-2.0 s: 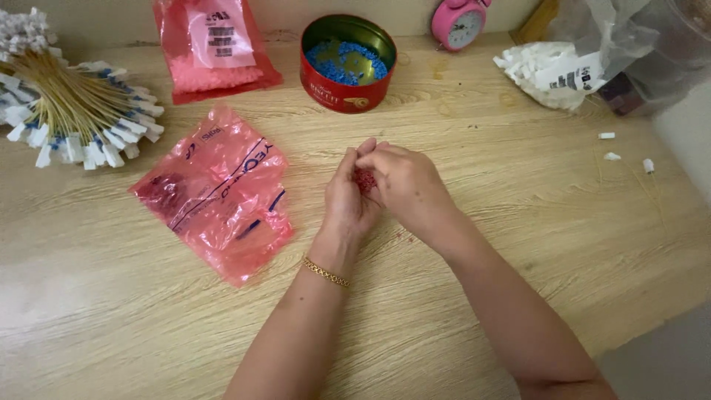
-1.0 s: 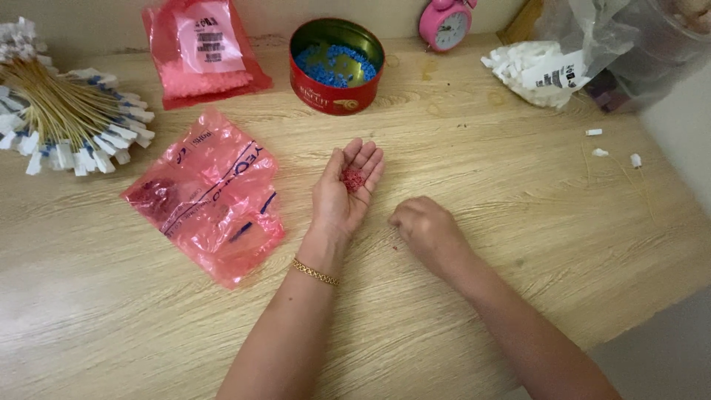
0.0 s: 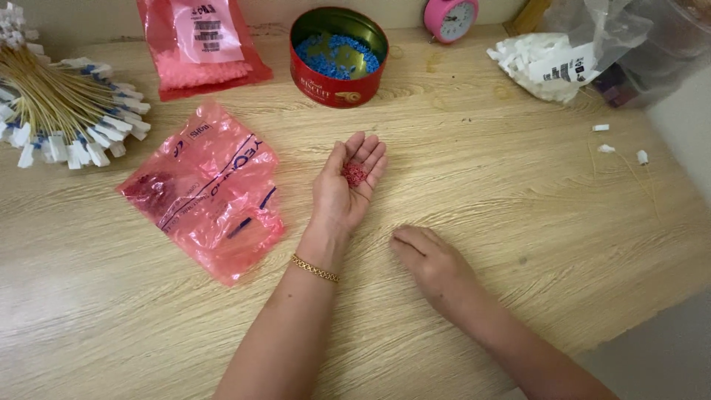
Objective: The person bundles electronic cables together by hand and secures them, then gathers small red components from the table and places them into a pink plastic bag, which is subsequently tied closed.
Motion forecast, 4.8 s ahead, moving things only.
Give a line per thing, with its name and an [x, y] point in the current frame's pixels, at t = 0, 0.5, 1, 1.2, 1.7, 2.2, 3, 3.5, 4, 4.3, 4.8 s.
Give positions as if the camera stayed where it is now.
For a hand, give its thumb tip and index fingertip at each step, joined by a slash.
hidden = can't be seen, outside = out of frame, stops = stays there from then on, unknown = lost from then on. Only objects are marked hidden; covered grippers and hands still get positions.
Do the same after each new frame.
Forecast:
right hand: [408, 257]/[392, 236] [388, 191]/[381, 191] [410, 233]/[413, 222] [419, 261]/[424, 242] [383, 193]/[388, 199] [433, 212]/[439, 207] [402, 212]/[402, 206] [390, 208]/[398, 208] [385, 186]/[385, 177] [394, 217]/[397, 208] [406, 223]/[409, 194]

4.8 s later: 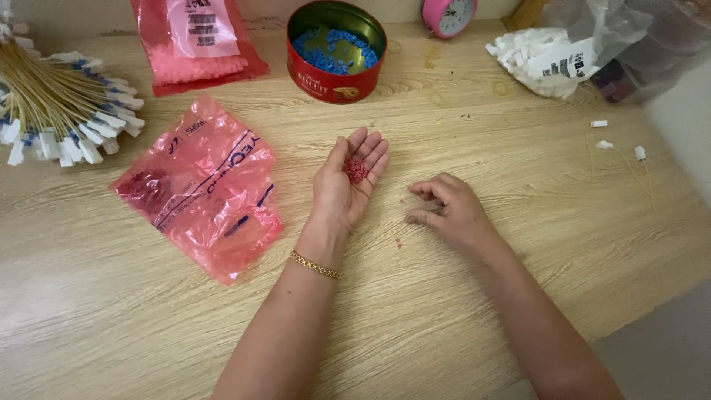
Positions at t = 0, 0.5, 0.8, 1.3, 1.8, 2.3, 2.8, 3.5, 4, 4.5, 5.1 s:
right hand: [405, 220]/[408, 190] [395, 191]/[403, 195] [381, 166]/[376, 166] [420, 217]/[423, 194] [405, 170]/[404, 175] [432, 190]/[434, 185] [411, 184]/[417, 186] [396, 253]/[393, 231] [402, 205]/[404, 213] [407, 216]/[406, 216] [380, 169]/[381, 172]

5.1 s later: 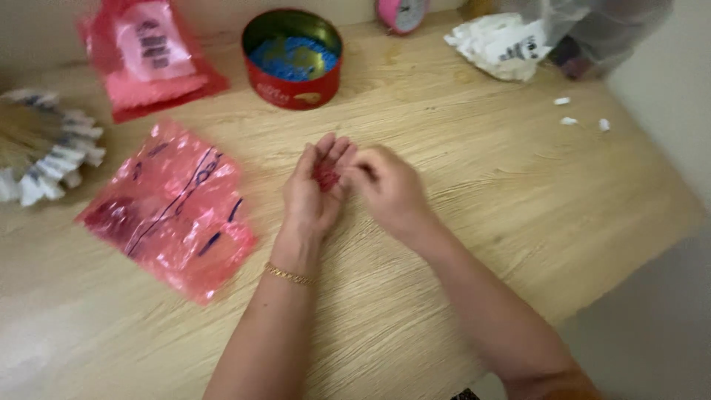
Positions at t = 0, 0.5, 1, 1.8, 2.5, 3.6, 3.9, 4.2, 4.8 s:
pink plastic bag with blue lettering: [173, 210] [173, 210] [130, 207] [28, 317] [28, 317] [28, 317] [28, 317] [97, 308] [131, 266]
handful of small red components: [325, 177] [271, 174] [65, 282] [124, 278] [204, 213] [252, 204] [267, 202] [262, 209] [269, 181]
left hand: [306, 145]/[333, 136] [243, 143]/[265, 131] [1, 248]/[12, 231] [76, 249]/[96, 230] [166, 190]/[191, 174] [280, 188]/[273, 143] [163, 225]/[184, 187] [133, 244]/[158, 226] [131, 195]/[146, 183]
right hand: [346, 171]/[348, 174] [332, 178]/[328, 149] [190, 226]/[191, 218] [201, 176]/[210, 171] [208, 178]/[210, 182] [263, 177]/[237, 160] [270, 160]/[247, 162] [266, 167]/[240, 171] [278, 128]/[245, 129]

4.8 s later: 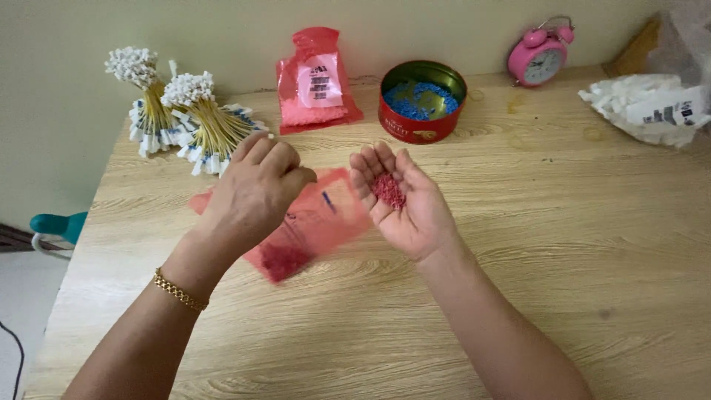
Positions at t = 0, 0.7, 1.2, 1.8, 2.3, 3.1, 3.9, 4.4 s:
pink plastic bag with blue lettering: [298, 228] [341, 236] [352, 232] [360, 205] [363, 189] [388, 137] [374, 122] [392, 139]
handful of small red components: [389, 191] [391, 170] hidden hidden hidden hidden hidden hidden
left hand: [296, 182]/[306, 176] [348, 182]/[351, 183] [348, 176]/[355, 181] [323, 153]/[332, 156] [322, 146]/[330, 146] [347, 170]/[359, 163] [365, 197]/[375, 190] [360, 187]/[371, 179]
right hand: [405, 149]/[380, 146] [407, 124]/[381, 126] [401, 108]/[353, 113] [394, 191]/[407, 149] [405, 210]/[396, 157] [427, 159]/[407, 145] [440, 150]/[425, 162] [437, 180]/[419, 178]

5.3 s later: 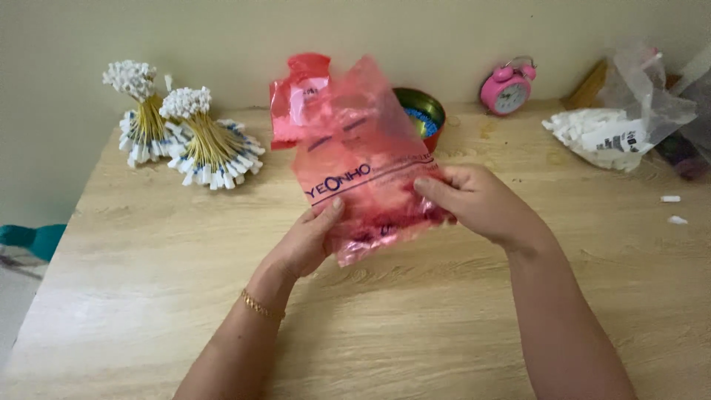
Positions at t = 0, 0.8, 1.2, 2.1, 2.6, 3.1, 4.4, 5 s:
pink plastic bag with blue lettering: [369, 167] [404, 129] [418, 142] [376, 220] [380, 172] [381, 214] [376, 216] [386, 196]
left hand: [339, 198]/[362, 196] [357, 181]/[364, 173] [367, 194]/[367, 185] [325, 207]/[327, 205] [336, 209]/[341, 202] [327, 206]/[332, 209] [320, 211]/[322, 210] [335, 205]/[338, 209]
right hand: [420, 182]/[408, 192] [443, 166]/[428, 165] [411, 195]/[405, 186] [415, 202]/[406, 197] [409, 202]/[403, 201] [429, 199]/[432, 207] [429, 217]/[430, 215] [425, 201]/[421, 197]

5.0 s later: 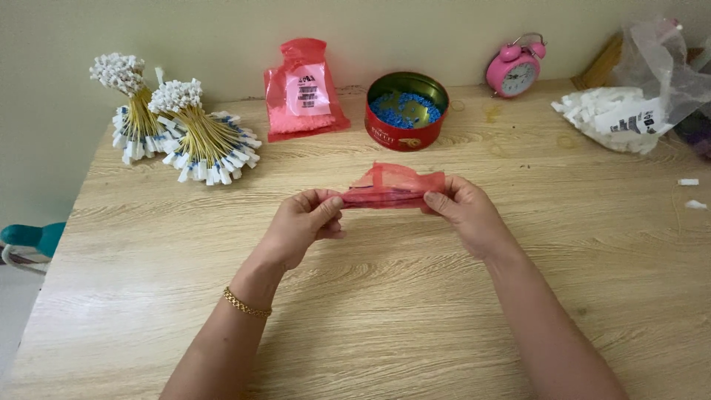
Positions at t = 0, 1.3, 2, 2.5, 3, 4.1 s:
pink plastic bag with blue lettering: [389, 190] [402, 211] [391, 207] [370, 196] [347, 184] [388, 229]
left hand: [337, 200]/[340, 203] [389, 225]/[390, 208] [377, 215]/[380, 213] [356, 206]/[358, 204] [337, 193]/[339, 188] [372, 235]/[378, 235]
right hand: [428, 193]/[424, 190] [435, 195]/[436, 193] [403, 189]/[400, 185] [461, 160]/[456, 161] [492, 145]/[498, 144] [418, 197]/[407, 197]

